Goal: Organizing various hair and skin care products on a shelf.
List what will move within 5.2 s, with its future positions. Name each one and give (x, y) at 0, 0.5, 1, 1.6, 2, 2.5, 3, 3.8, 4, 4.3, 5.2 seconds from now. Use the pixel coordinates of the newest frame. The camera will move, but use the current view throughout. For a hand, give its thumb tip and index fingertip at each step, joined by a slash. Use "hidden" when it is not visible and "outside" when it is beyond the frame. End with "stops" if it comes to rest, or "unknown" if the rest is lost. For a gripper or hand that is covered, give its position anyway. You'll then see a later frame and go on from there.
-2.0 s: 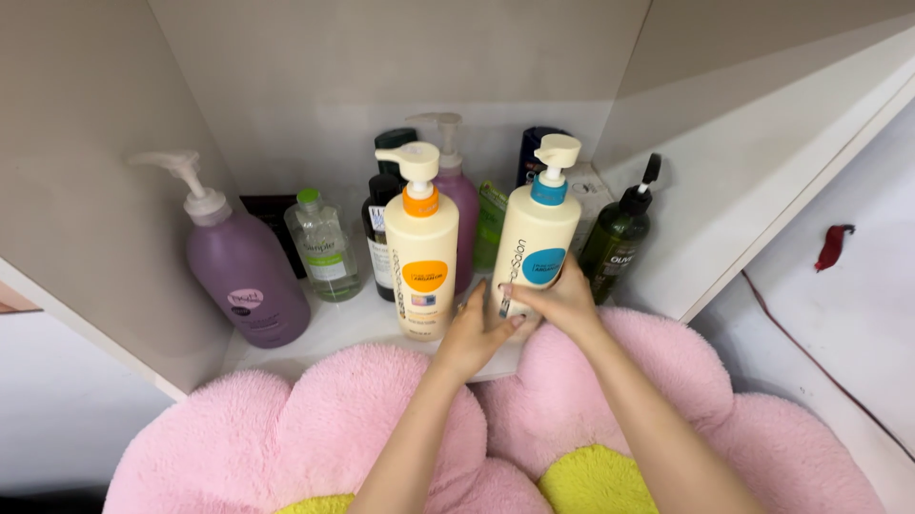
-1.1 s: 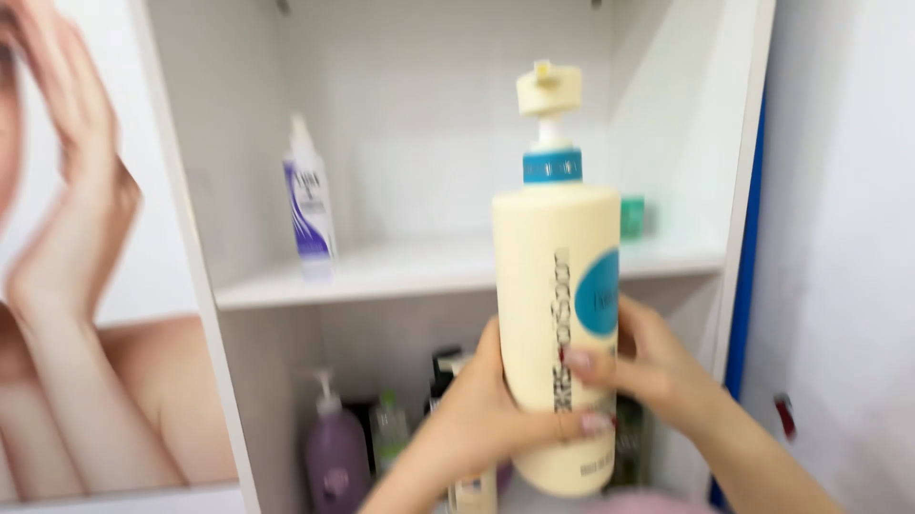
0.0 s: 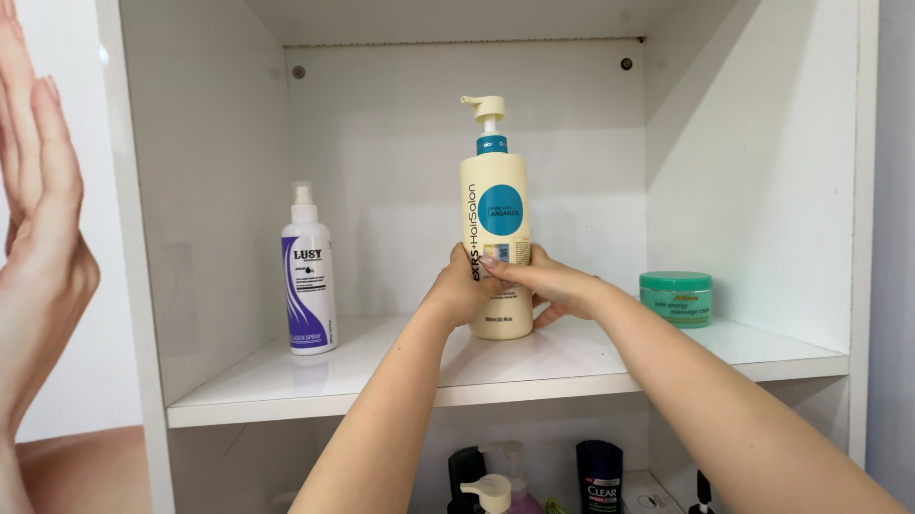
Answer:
cream pump bottle with teal label: (496, 240) (500, 243) (486, 278) (486, 278) (486, 278) (486, 278) (486, 278) (530, 256) (527, 255) (542, 257) (561, 248)
cream pump bottle with orange label: (490, 500) (490, 500) (490, 500) outside outside outside outside (415, 262) (428, 258) (425, 260) (424, 250)
left hand: (514, 281)/(477, 251) (515, 295)/(474, 254) outside outside outside outside outside (454, 291)/(374, 246) (468, 293)/(392, 240) (466, 283)/(403, 247) (451, 342)/(400, 300)
right hand: (484, 257)/(516, 249) (499, 272)/(528, 250) outside outside outside outside outside (491, 274)/(574, 205) (495, 277)/(574, 193) (512, 279)/(589, 190) (533, 307)/(607, 219)

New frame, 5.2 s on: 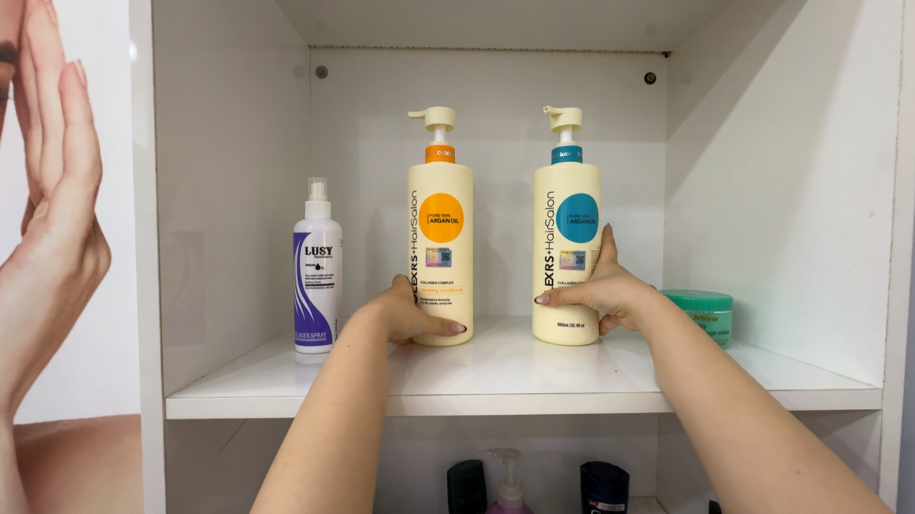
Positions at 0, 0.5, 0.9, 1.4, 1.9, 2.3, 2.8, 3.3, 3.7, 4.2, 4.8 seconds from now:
navy Clear Men shampoo bottle: (603, 490) (603, 490) (603, 490) (603, 490) (603, 490) (603, 490) (603, 490) (603, 490) (603, 490) (592, 508) (602, 467)
left hand: (460, 331)/(415, 293) (433, 252)/(380, 214) outside outside outside outside outside outside outside outside outside
right hand: (538, 302)/(612, 227) (585, 264)/(631, 214) outside outside outside outside outside outside outside (580, 489)/(624, 454) (584, 480)/(614, 427)

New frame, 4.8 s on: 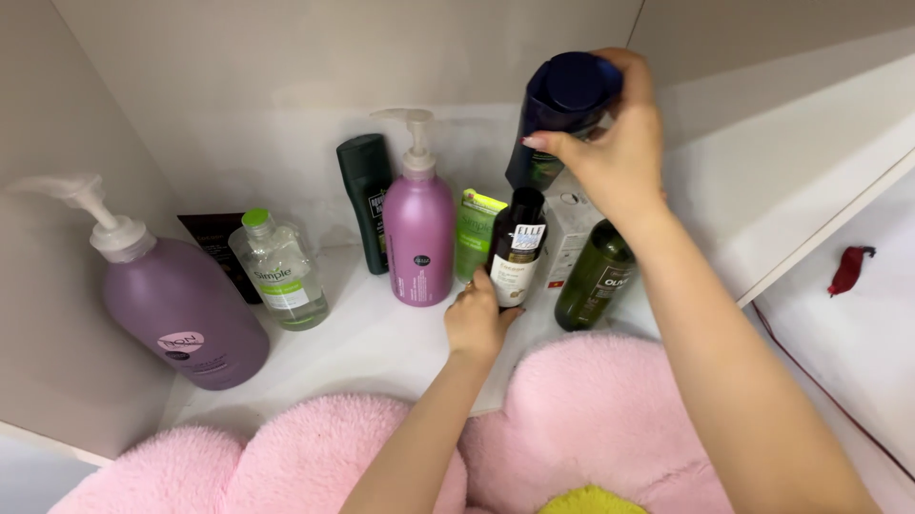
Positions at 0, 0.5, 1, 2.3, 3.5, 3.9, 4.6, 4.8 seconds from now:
dark brown bottle with ELLE tag: (516, 254) (545, 252) stops
navy Clear Men shampoo bottle: (558, 121) (572, 130) (339, 242) (362, 244) (335, 281) stops
dusky purple pump bottle: (182, 314) (182, 314) (182, 314) (182, 314) (182, 314) (197, 353) (835, 348) hidden
left hand: (520, 312)/(478, 267) (526, 307)/(485, 261) (397, 294)/(329, 248) (391, 303)/(330, 254) (238, 282)/(112, 266) (213, 294)/(159, 283) unknown
right hand: (528, 140)/(592, 62) (535, 198)/(650, 64) (318, 230)/(338, 150) (334, 174)/(322, 143) (441, 192)/(452, 164) (404, 338)/(389, 313) (485, 394)/(527, 279) unknown

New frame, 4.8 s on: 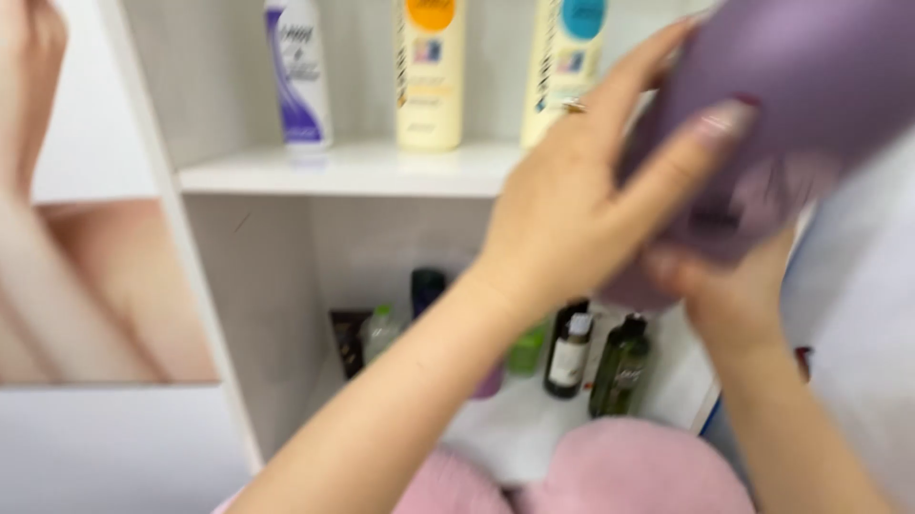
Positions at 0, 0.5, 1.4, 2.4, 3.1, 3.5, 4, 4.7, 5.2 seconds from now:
dusky purple pump bottle: (751, 136) outside (683, 44) (650, 55) stops
green massage cream jar: (668, 129) (690, 124) (634, 140) (652, 142) (699, 126) stops
green olive oil pump bottle: (619, 368) (619, 368) (619, 368) (619, 368) (619, 368) (621, 343) (614, 362) (519, 409) (500, 421)
left hand: (722, 135)/(670, 47) (695, 138)/(693, 73) (645, 154)/(627, 94) (662, 165)/(606, 73) (698, 241)/(747, 219) (599, 398)/(583, 341) (599, 403)/(571, 359) (523, 452)/(509, 412) (500, 447)/(502, 433)
right hand: (642, 237)/(706, 130) outside (643, 84)/(730, 31) (731, 32)/(699, 57) (763, 209)/(739, 218) (601, 350)/(657, 323) (582, 372)/(633, 357) (546, 400)/(518, 387) (528, 409)/(510, 399)

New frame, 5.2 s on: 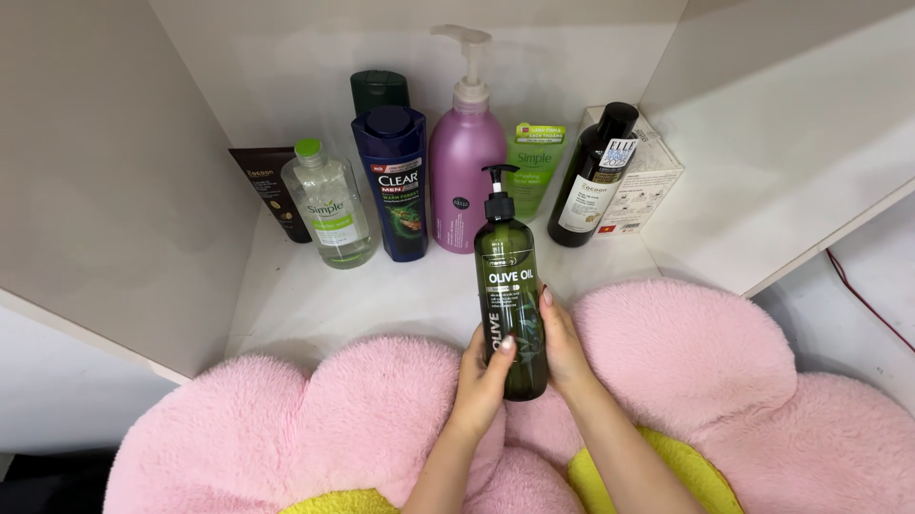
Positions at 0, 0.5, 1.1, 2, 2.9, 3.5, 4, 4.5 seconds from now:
green olive oil pump bottle: (510, 307) (516, 305) (553, 318) (542, 333) hidden hidden hidden hidden
left hand: (513, 342)/(512, 319) (476, 328)/(512, 315) (484, 352)/(522, 320) (589, 442)/(541, 316) outside unknown
right hand: (546, 292)/(520, 276) (556, 290)/(524, 276) (587, 303)/(523, 283) (545, 371)/(567, 276) unknown

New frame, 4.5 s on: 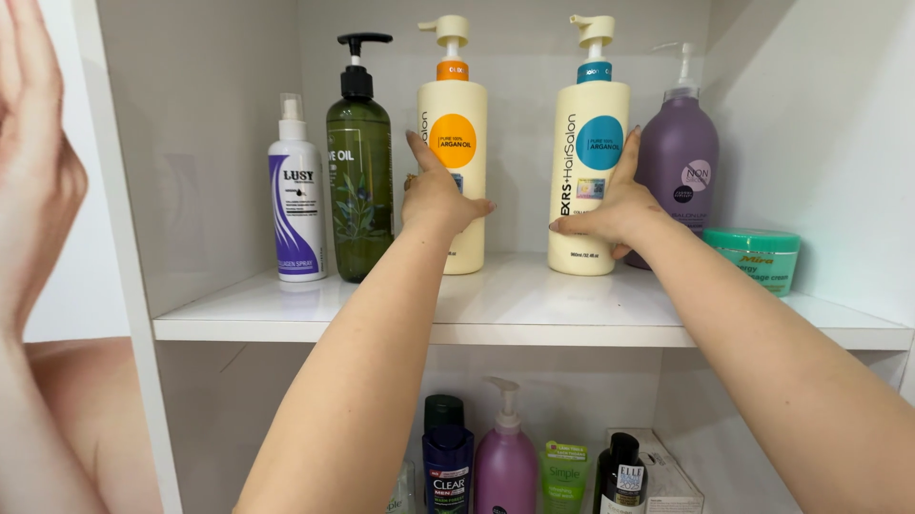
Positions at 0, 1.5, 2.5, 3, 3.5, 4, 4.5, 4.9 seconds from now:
cream pump bottle with orange label: (453, 171) (481, 169) (481, 169) (481, 169) (481, 169) hidden hidden hidden
navy Clear Men shampoo bottle: (448, 475) (448, 475) (448, 475) (448, 475) (448, 475) (454, 491) (459, 502) outside
green massage cream jar: (751, 261) (751, 261) (711, 270) (679, 271) (674, 285) hidden hidden hidden
green olive oil pump bottle: (360, 188) (384, 182) (376, 190) (376, 190) (376, 190) hidden hidden hidden
white and purple Lusy spray bottle: (296, 207) (312, 199) (291, 207) (291, 207) (291, 207) hidden hidden hidden
left hand: (490, 211)/(406, 133) (345, 225)/(289, 201) (502, 242)/(488, 226) (483, 242)/(470, 241) (450, 491)/(450, 472) outside outside outside
right hand: (556, 231)/(645, 133) (356, 244)/(440, 139) (686, 276)/(695, 247) (709, 223)/(688, 227) outside/(571, 508) outside/(471, 506) outside outside

